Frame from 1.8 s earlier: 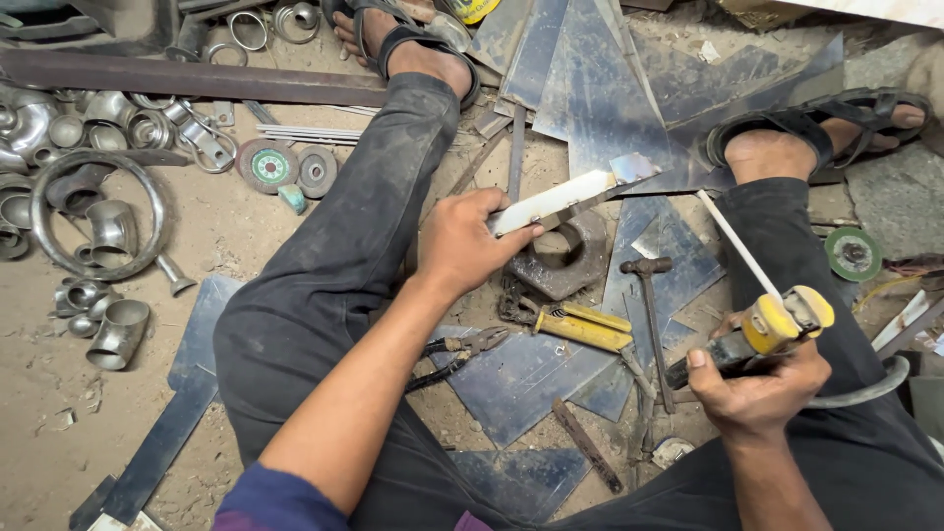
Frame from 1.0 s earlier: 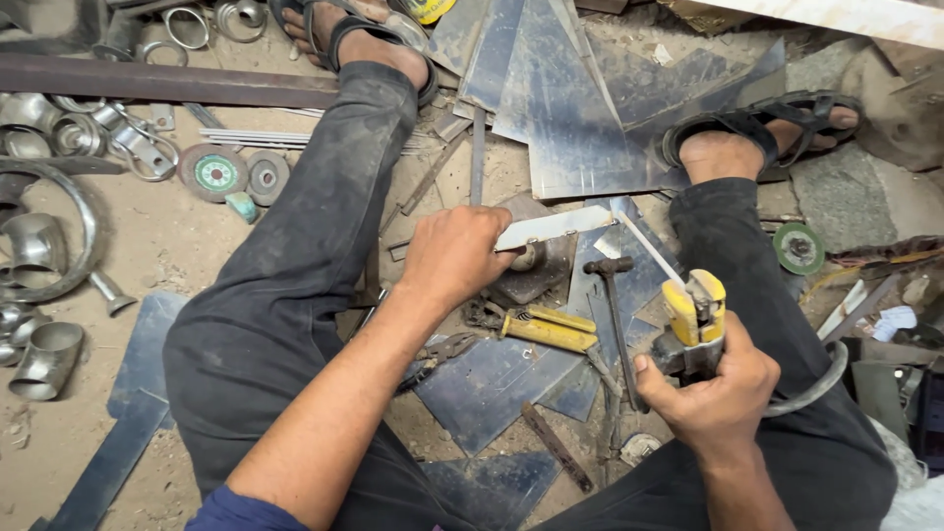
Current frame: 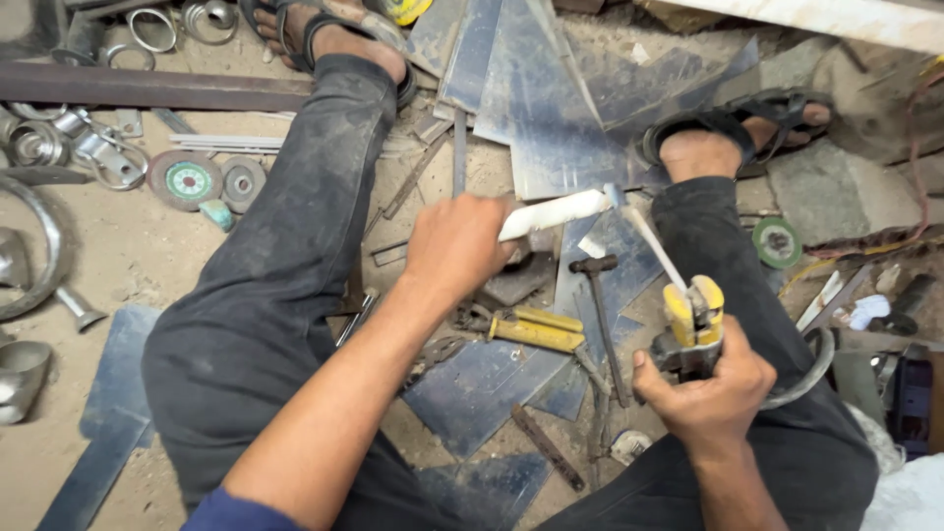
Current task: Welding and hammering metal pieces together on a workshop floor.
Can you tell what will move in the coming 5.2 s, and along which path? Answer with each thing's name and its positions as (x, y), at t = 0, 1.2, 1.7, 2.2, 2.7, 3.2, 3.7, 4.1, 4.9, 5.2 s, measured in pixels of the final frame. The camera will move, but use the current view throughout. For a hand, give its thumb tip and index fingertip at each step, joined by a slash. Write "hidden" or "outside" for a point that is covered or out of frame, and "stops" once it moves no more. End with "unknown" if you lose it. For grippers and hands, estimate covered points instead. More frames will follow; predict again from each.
welded steel sheet box piece: (546, 218) (570, 223) stops
yellow and black electrode holder with rod: (692, 329) (687, 307) (691, 309) (682, 309) (683, 307) (686, 310) (688, 312) (682, 308) (684, 311) (690, 315)
left hand: (512, 243)/(509, 223) (526, 241)/(523, 226) stops

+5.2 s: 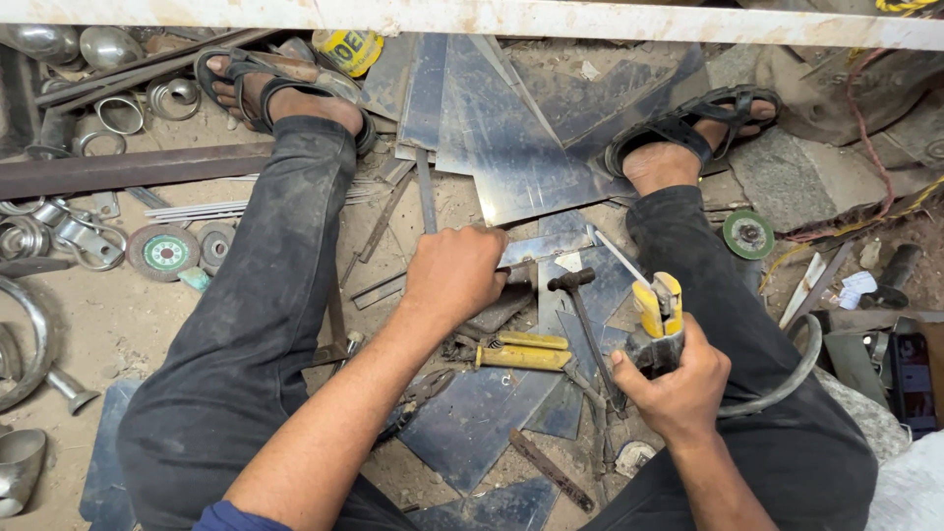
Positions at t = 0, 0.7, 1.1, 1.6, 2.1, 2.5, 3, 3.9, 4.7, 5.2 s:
yellow and black electrode holder with rod: (659, 323) (660, 321) (653, 320) (654, 323) (658, 316) (661, 317) (659, 321) (657, 323) (588, 391) (480, 382)
right hand: (616, 348)/(648, 317) (617, 347)/(647, 318) (613, 351)/(644, 321) (615, 352)/(642, 322) (617, 344)/(649, 312) (619, 346)/(648, 321) (619, 351)/(648, 322) (618, 353)/(648, 320) (583, 427)/(582, 379) (496, 413)/(501, 368)

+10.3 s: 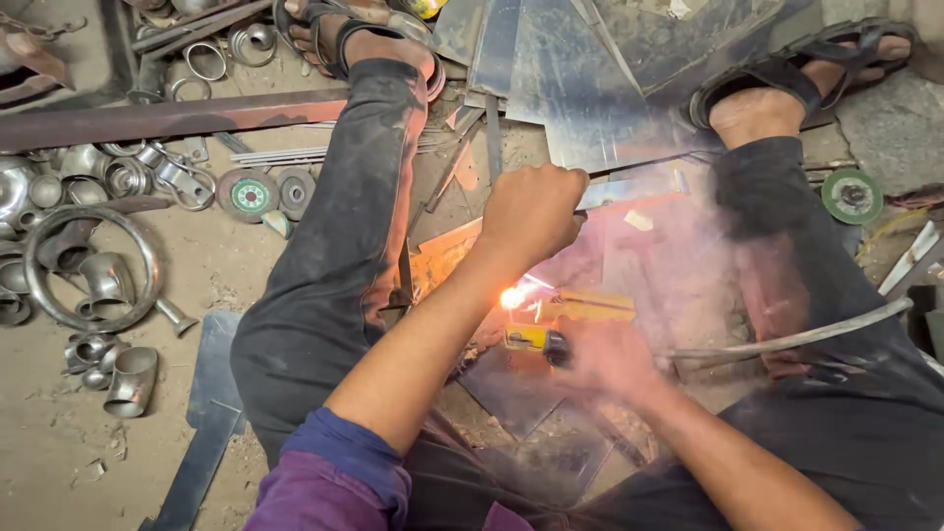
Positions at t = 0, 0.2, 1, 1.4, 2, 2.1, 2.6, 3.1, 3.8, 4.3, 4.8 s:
yellow and black electrode holder with rod: (541, 339) (571, 332) (752, 285) (742, 285) (755, 283) (748, 284) (739, 285) (738, 283) (774, 295) (780, 302) (763, 300)
right hand: (554, 379)/(560, 333) (558, 382)/(565, 336) (701, 312)/(747, 287) (696, 313)/(737, 289) (705, 309)/(746, 284) (699, 310)/(741, 286) (692, 313)/(735, 284) (692, 311)/(731, 285) (712, 312)/(763, 269) (717, 322)/(770, 284) (708, 325)/(755, 288)

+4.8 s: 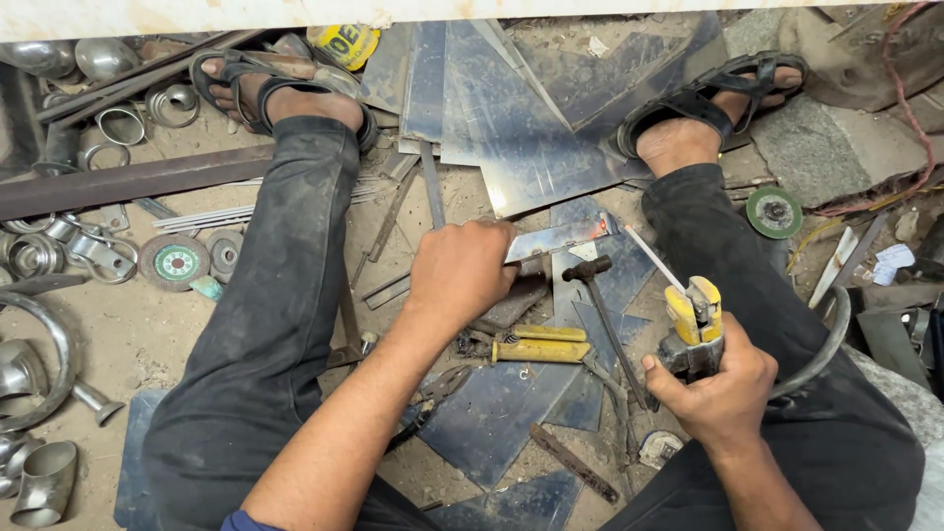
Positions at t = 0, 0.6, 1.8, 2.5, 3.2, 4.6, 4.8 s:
welded steel sheet box piece: (546, 242) (545, 243) (541, 243) (546, 244) (540, 253) (507, 316) (459, 289)
yellow and black electrode holder with rod: (693, 326) (685, 324) (674, 317) (720, 328) (735, 329) (742, 316) (759, 313)
left hand: (507, 268)/(503, 248) (510, 271)/(499, 252) (514, 266)/(500, 250) (508, 270)/(502, 252) (510, 281)/(494, 260) (462, 355)/(437, 350) (432, 328)/(416, 326)
right hand: (647, 355)/(685, 315) (643, 355)/(676, 323) (632, 350)/(662, 331) (660, 350)/(706, 311) (668, 345)/(722, 313) (673, 333)/(721, 318) (686, 331)/(732, 322)

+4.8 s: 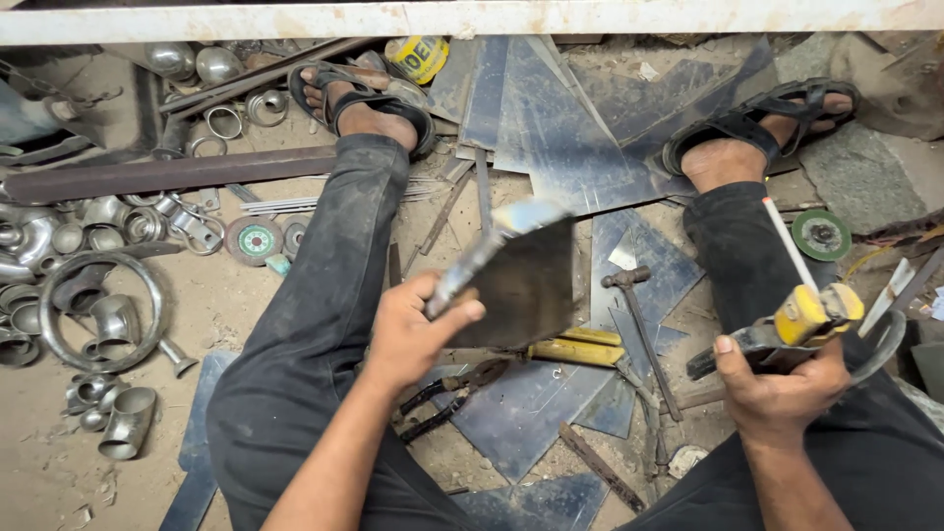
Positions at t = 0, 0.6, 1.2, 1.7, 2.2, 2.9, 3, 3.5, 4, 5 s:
welded steel sheet box piece: (504, 277) (522, 282) (520, 261) (523, 262) (531, 277) (501, 276) (503, 278) (503, 261) (518, 229) (562, 275)
yellow and black electrode holder with rod: (801, 326) (811, 311) (791, 306) (773, 308) (781, 308) (797, 316) (798, 318) (796, 317) (797, 313) (734, 344)
left hand: (478, 310)/(463, 308) (457, 286)/(495, 282) (472, 304)/(505, 296) (477, 308)/(500, 312) (491, 302)/(504, 312) (527, 328)/(443, 268) (531, 348)/(466, 260) (485, 268)/(503, 254) (453, 252)/(457, 237) (499, 277)/(494, 273)
right hand: (724, 338)/(773, 334) (730, 327)/(773, 322) (716, 324)/(761, 321) (704, 322)/(758, 317) (711, 322)/(765, 310) (723, 331)/(768, 318) (726, 333)/(766, 320) (724, 331)/(767, 317) (724, 330)/(764, 323) (683, 374)/(714, 331)

